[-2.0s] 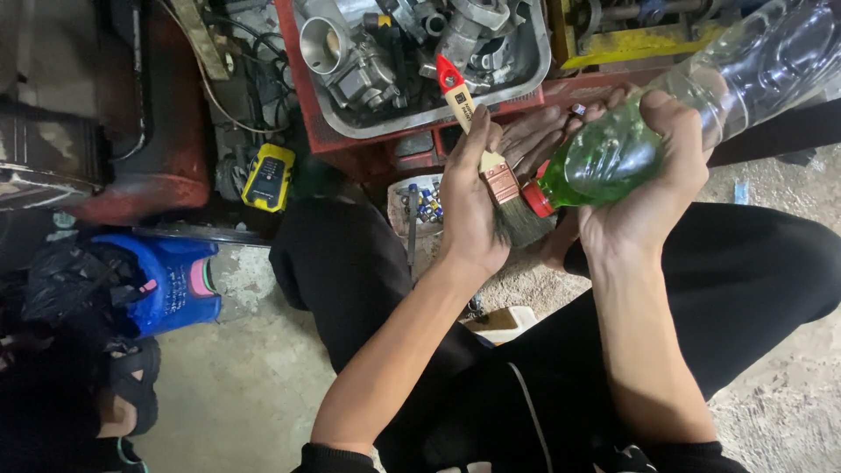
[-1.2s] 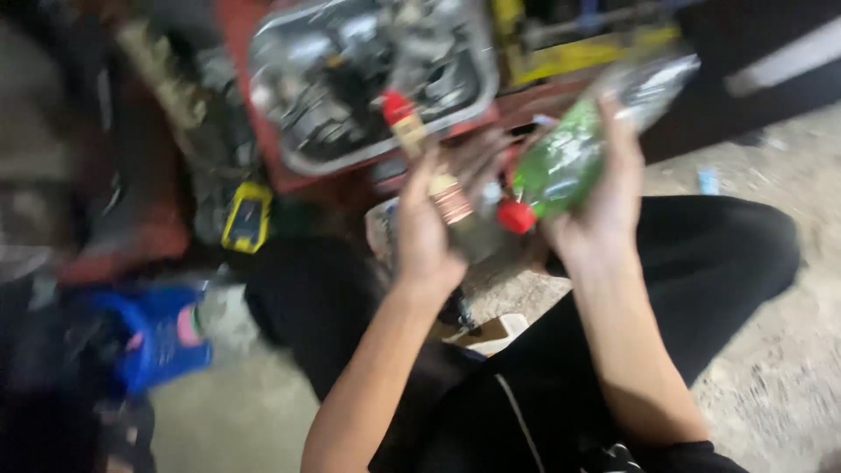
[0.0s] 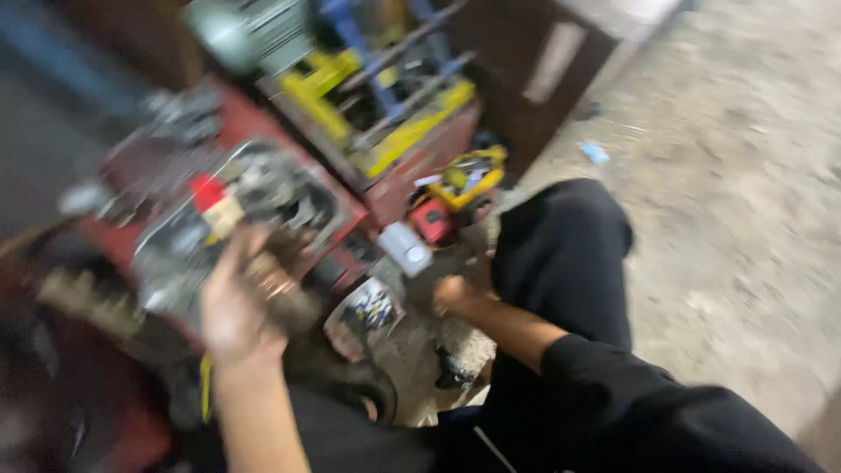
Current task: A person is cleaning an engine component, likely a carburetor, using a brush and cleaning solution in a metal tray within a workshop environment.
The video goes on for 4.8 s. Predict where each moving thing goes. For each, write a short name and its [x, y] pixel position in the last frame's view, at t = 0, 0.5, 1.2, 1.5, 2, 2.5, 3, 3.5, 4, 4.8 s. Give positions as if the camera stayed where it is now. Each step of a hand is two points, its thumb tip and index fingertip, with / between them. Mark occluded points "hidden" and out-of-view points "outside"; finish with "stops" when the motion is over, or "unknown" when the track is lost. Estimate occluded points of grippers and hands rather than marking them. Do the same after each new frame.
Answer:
wooden paintbrush with red handle tip: [254, 256] [238, 239] [238, 114] [281, 95] [285, 79] [292, 171] [308, 266] [257, 291] [281, 296] [316, 287]
grey metal flanged intake pipe: [262, 176] [262, 176] [262, 176] [244, 203] [212, 193] [224, 218] [217, 242] [189, 304] [214, 294] [249, 279]
left hand: [240, 211]/[267, 235] [212, 205]/[249, 233] [203, 165]/[168, 183] [260, 198]/[211, 199] [139, 192]/[138, 165] [110, 205]/[175, 172] [131, 242]/[166, 216] [176, 303]/[145, 262] unknown
right hand: [467, 243]/[465, 241] [388, 279]/[422, 261] [240, 127]/[229, 132] [272, 116]/[267, 117] [260, 114]/[265, 100] [252, 226]/[235, 201] [263, 274]/[236, 281] [262, 319]/[228, 323] [293, 322]/[276, 304] [278, 294]/[253, 301]

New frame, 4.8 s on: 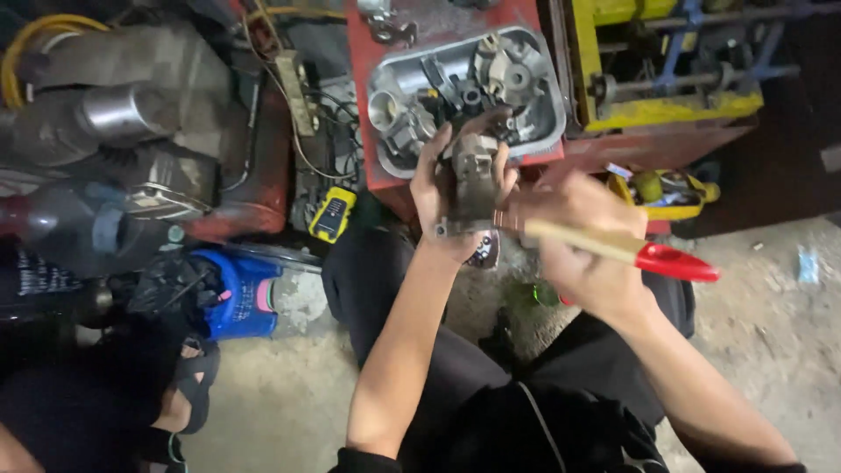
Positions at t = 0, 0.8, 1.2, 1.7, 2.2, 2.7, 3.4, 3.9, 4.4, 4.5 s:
wooden paintbrush with red handle tip: [578, 238] [602, 217] [572, 250] [577, 213] [606, 220] [641, 201] [659, 141] [621, 142] [616, 177] [640, 132]
grey metal flanged intake pipe: [473, 184] [475, 180] [479, 191] [457, 182] [461, 181] [468, 184] [486, 197] [490, 203] [488, 209] [489, 200]
left hand: [444, 133]/[503, 111] [439, 128]/[498, 101] [453, 145]/[499, 108] [401, 132]/[464, 103] [409, 136]/[479, 104] [404, 163]/[466, 103] [537, 223]/[461, 115] [533, 221]/[494, 182] [531, 218]/[471, 114] [540, 211]/[459, 116]
right hand: [532, 219]/[517, 210] [522, 193]/[517, 207] [523, 215]/[508, 233] [526, 198]/[506, 206] [550, 223]/[528, 215] [570, 187]/[575, 171] [577, 166]/[595, 134] [540, 181]/[537, 167] [540, 203]/[542, 182] [557, 164]/[567, 146]

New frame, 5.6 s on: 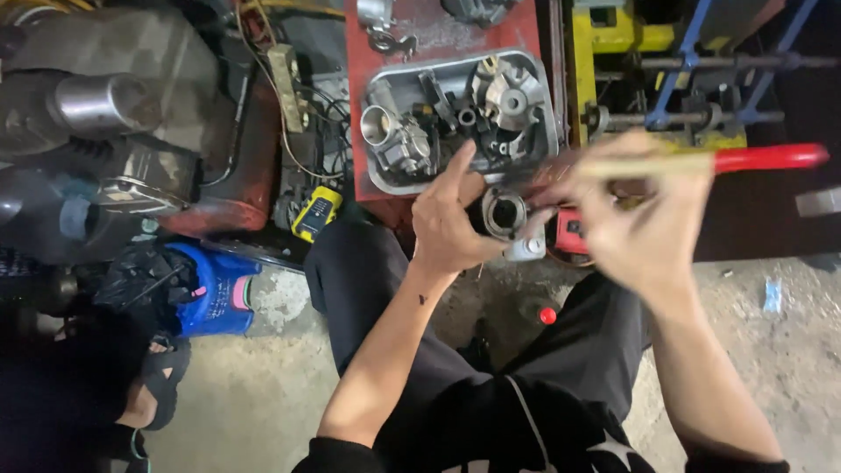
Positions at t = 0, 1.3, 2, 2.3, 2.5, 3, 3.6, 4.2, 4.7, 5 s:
wooden paintbrush with red handle tip: [644, 166] [619, 165] [671, 159] [659, 176] [658, 149] [647, 165] [651, 223] [644, 216] [646, 206] [628, 198]
left hand: [535, 211]/[465, 145] [534, 201]/[465, 135] [534, 198]/[472, 135] [529, 201]/[475, 136] [532, 196]/[471, 138] [537, 215]/[482, 144] [531, 232]/[495, 151] [512, 224]/[487, 149] [524, 218]/[483, 136] [528, 207]/[488, 142]
right hand: [556, 190]/[558, 190] [542, 192]/[550, 170] [575, 181]/[589, 160] [561, 190]/[574, 170] [575, 167]/[588, 147] [558, 182]/[556, 185] [567, 227]/[569, 218] [567, 211]/[561, 208] [563, 216]/[565, 208] [557, 220]/[556, 216]

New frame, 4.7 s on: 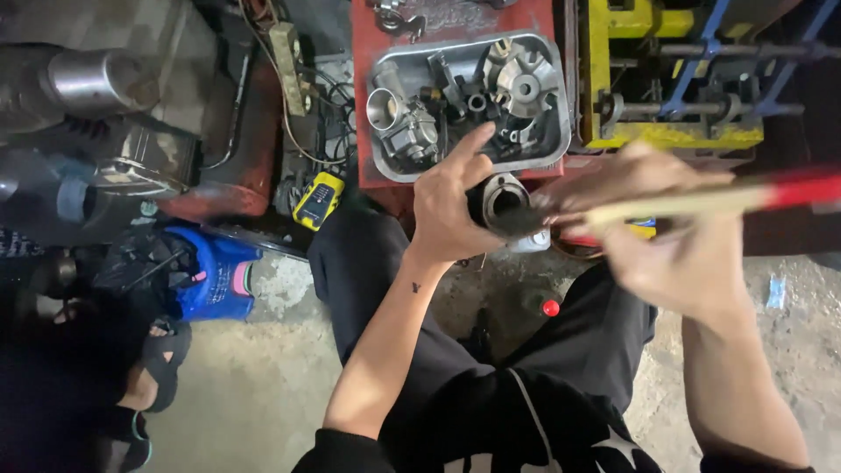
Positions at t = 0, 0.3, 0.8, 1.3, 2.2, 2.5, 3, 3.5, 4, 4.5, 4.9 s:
wooden paintbrush with red handle tip: [657, 206] [638, 197] [668, 192] [653, 114] [637, 193] [632, 204] [666, 168] [625, 250] [644, 209] [630, 213] [645, 214]
grey metal flanged intake pipe: [503, 204] [508, 215] [497, 203] [496, 202] [475, 228] [469, 229] [469, 225] [472, 201] [486, 214] [498, 208] [488, 217]
left hand: [530, 217]/[490, 133] [534, 205]/[496, 139] [541, 211]/[478, 128] [544, 215]/[478, 120] [442, 150]/[527, 110] [447, 151]/[532, 115] [458, 149]/[537, 118] [434, 135]/[505, 151] [466, 154]/[508, 156] [476, 147]/[514, 160] [469, 151]/[507, 157]
right hand: [571, 215]/[573, 207] [565, 219]/[563, 215] [579, 210]/[598, 183] [581, 157]/[577, 136] [556, 197]/[561, 186] [554, 196]/[560, 185] [593, 169]/[601, 153] [551, 246]/[546, 230] [568, 218]/[565, 211] [563, 213]/[567, 202] [565, 219]/[589, 202]

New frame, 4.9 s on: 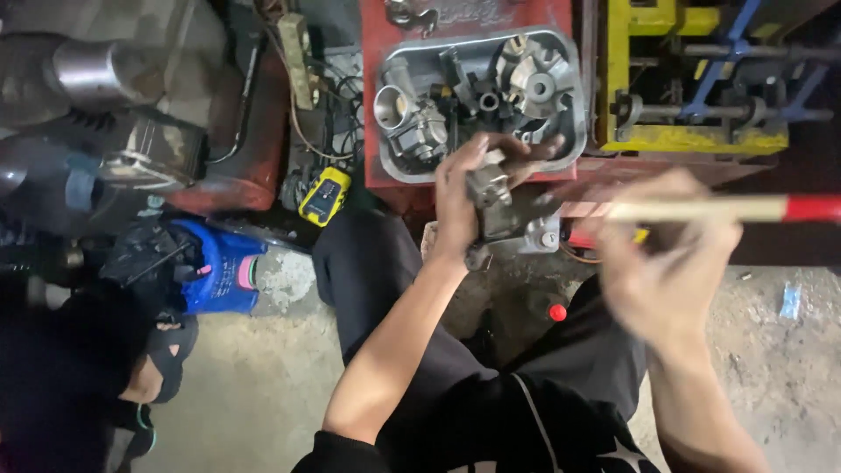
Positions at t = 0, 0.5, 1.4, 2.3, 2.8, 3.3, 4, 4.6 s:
wooden paintbrush with red handle tip: [664, 210] [626, 202] [665, 235] [654, 270] [651, 296] [616, 262] [627, 272] [639, 242]
grey metal flanged intake pipe: [497, 210] [493, 195] [487, 206] [463, 239] [456, 234] [456, 226] [468, 241] [456, 250]
left hand: [479, 141]/[518, 148] [480, 147]/[514, 147] [490, 175]/[510, 178] [468, 207]/[509, 214] [461, 196]/[509, 203] [469, 202]/[513, 204] [497, 222]/[533, 209] [447, 203]/[510, 223]
right hand: [578, 214]/[604, 197] [565, 221]/[558, 209] [600, 225]/[591, 219] [583, 247]/[577, 251] [551, 255]/[551, 265] [578, 263]/[551, 254] [567, 233]/[576, 238] [583, 243]/[574, 236]

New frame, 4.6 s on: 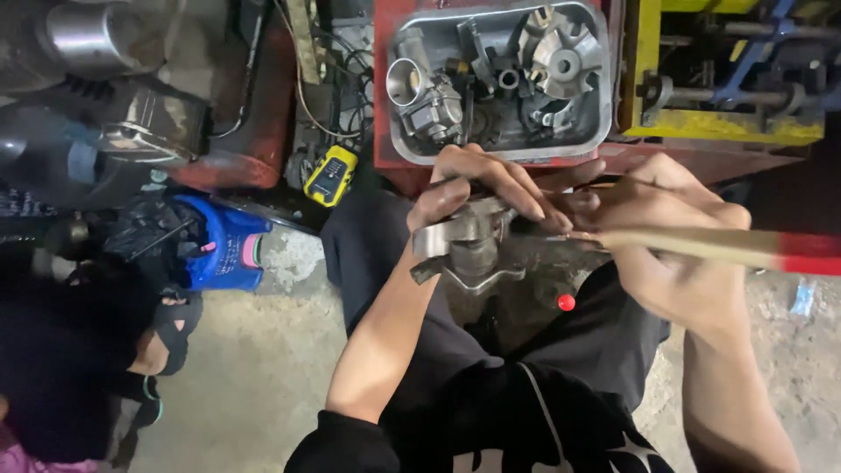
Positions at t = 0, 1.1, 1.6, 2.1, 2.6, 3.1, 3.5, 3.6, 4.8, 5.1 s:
wooden paintbrush with red handle tip: [664, 242] [640, 291] [657, 337] [599, 309] [582, 304] [610, 267] [722, 229] [740, 248] [571, 242] [608, 247]
grey metal flanged intake pipe: [469, 243] [453, 236] [473, 173] [484, 177] [487, 178] [503, 164] [506, 145] [503, 146] [494, 145] [506, 137]
left hand: [462, 193]/[528, 216] [446, 169]/[493, 223] [442, 118]/[478, 120] [428, 134]/[480, 131] [440, 135]/[479, 133] [447, 103]/[489, 125] [521, 147]/[484, 114] [520, 158]/[477, 114] [449, 141]/[440, 120] [453, 126]/[467, 94]
right hand: [602, 240]/[594, 232] [584, 273]/[563, 268] [618, 280]/[617, 247] [547, 253]/[527, 250] [540, 256]/[516, 248] [556, 215]/[557, 229] [634, 188]/[686, 178] [668, 185]/[702, 187] [538, 200]/[510, 198] [551, 186]/[536, 186]

